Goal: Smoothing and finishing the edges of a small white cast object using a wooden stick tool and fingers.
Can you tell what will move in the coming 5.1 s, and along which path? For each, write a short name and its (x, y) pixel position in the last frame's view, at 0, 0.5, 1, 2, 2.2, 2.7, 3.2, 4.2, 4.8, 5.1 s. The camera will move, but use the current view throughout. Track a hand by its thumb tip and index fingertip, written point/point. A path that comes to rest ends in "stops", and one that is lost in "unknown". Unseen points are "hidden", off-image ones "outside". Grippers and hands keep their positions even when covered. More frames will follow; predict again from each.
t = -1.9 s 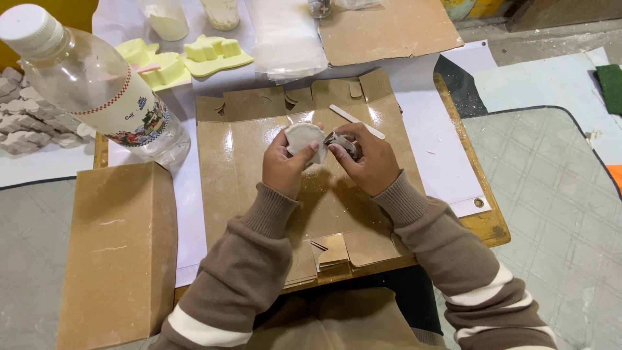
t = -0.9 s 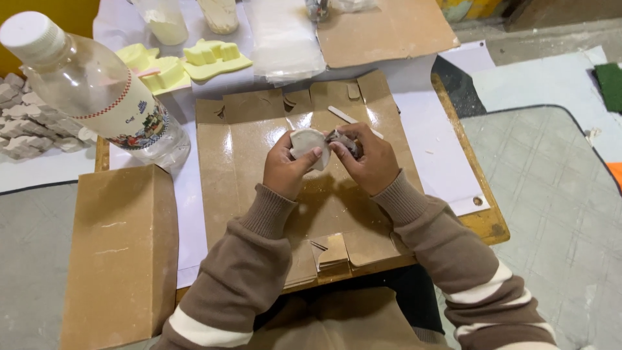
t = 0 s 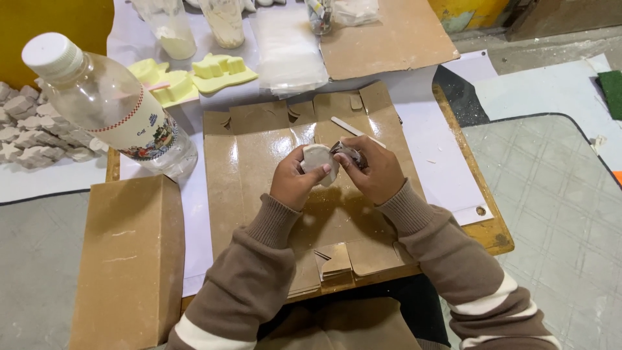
white plaster cast piece: (319, 162) (320, 163) (325, 168) (300, 147) (304, 147) (309, 149) (313, 152) (327, 162) stops
wooden craft stick: (358, 133) (358, 133) (358, 133) (366, 117) (339, 136) (334, 145) (336, 146) stops
metal nail clipper: (350, 155) (349, 153) (348, 155) (415, 126) stops
left hand: (327, 169)/(321, 149) (328, 170)/(322, 151) (336, 176)/(331, 157) (305, 147)/(295, 129) (310, 153)/(293, 134) (316, 157)/(300, 133) (317, 158)/(303, 129) (327, 170)/(320, 136) stops
right hand: (340, 157)/(344, 144) (341, 157)/(343, 143) (339, 154)/(340, 141) (369, 125)/(369, 121) (348, 141)/(342, 135) (341, 144)/(338, 138) (346, 144)/(337, 139) (353, 136)/(334, 137) stops

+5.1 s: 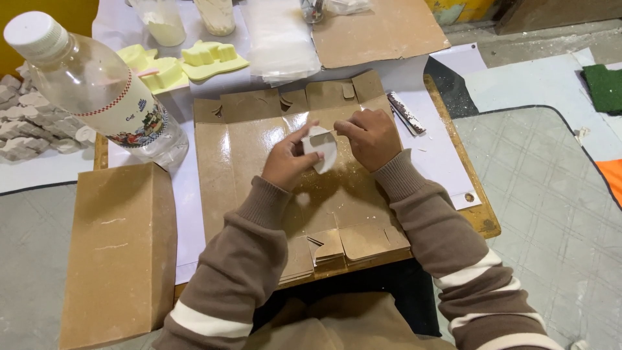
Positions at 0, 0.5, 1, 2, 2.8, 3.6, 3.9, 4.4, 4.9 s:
white plaster cast piece: (321, 149) (322, 155) (320, 157) (302, 140) (284, 127) (289, 129) (287, 128) (305, 136) (293, 134)
wooden craft stick: (332, 131) (332, 133) (331, 136) (321, 125) (313, 135) (313, 135) (309, 140) (332, 128) (321, 127)
left hand: (320, 158)/(313, 122) (323, 163)/(318, 128) (319, 163)/(316, 131) (305, 140)/(294, 123) (273, 129)/(263, 113) (278, 132)/(268, 117) (277, 130)/(265, 116) (303, 138)/(281, 124) (297, 136)/(273, 121)
right hand: (346, 120)/(329, 123) (348, 120)/(328, 128) (347, 122)/(330, 130) (334, 129)/(324, 123) (325, 139)/(319, 133) (325, 138)/(318, 133) (321, 144)/(313, 138) (327, 141)/(333, 117) (331, 135)/(324, 123)

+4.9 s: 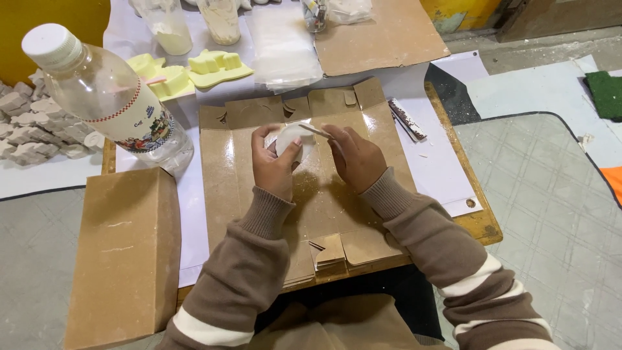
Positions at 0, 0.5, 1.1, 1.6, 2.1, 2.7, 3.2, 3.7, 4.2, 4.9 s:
white plaster cast piece: (294, 140) (291, 137) (300, 140) (291, 138) (289, 136) (282, 132) (284, 133) (287, 133) (297, 139) (291, 152)
wooden craft stick: (322, 133) (315, 139) (334, 114) (317, 133) (314, 137) (306, 145) (312, 138) (316, 138) (328, 120) (332, 133)
left hand: (299, 141)/(275, 127) (293, 138)/(279, 117) (300, 140)/(288, 118) (288, 139)/(278, 122) (287, 138)/(275, 122) (279, 135)/(264, 121) (282, 135)/(268, 121) (285, 136)/(272, 119) (296, 141)/(285, 122) (288, 147)/(284, 142)
right hand: (332, 141)/(325, 129) (329, 144)/(318, 139) (348, 125)/(339, 116) (330, 137)/(321, 131) (328, 143)/(315, 135) (320, 154)/(309, 145) (327, 146)/(315, 137) (330, 145)/(318, 136) (342, 131)/(332, 120) (337, 138)/(333, 131)

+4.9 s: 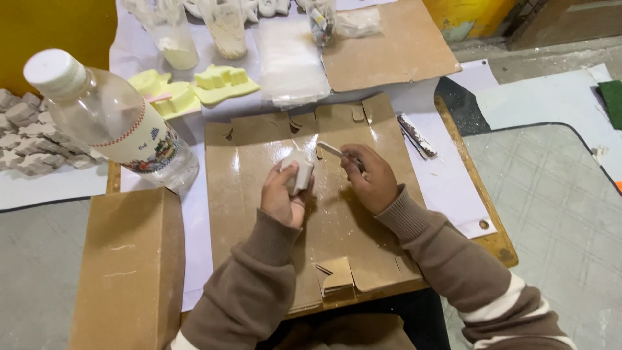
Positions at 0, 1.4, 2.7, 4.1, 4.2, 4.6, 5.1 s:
white plaster cast piece: (296, 171) (306, 168) (313, 169) (298, 168) (300, 168) (311, 171) (315, 174)
wooden craft stick: (339, 153) (328, 168) (331, 175) (352, 160) (349, 160) (343, 163) (344, 162)
left hand: (294, 166)/(290, 161) (301, 174)/(292, 152) (305, 177)/(300, 154) (303, 170)/(289, 162) (307, 172)/(289, 163) (320, 176)/(301, 162) (324, 179)/(311, 163)
right hand: (345, 158)/(341, 151) (348, 178)/(331, 166) (347, 185)/(334, 176) (361, 167)/(356, 159) (361, 167)/(355, 160) (359, 165)/(348, 160) (362, 161)/(351, 156)

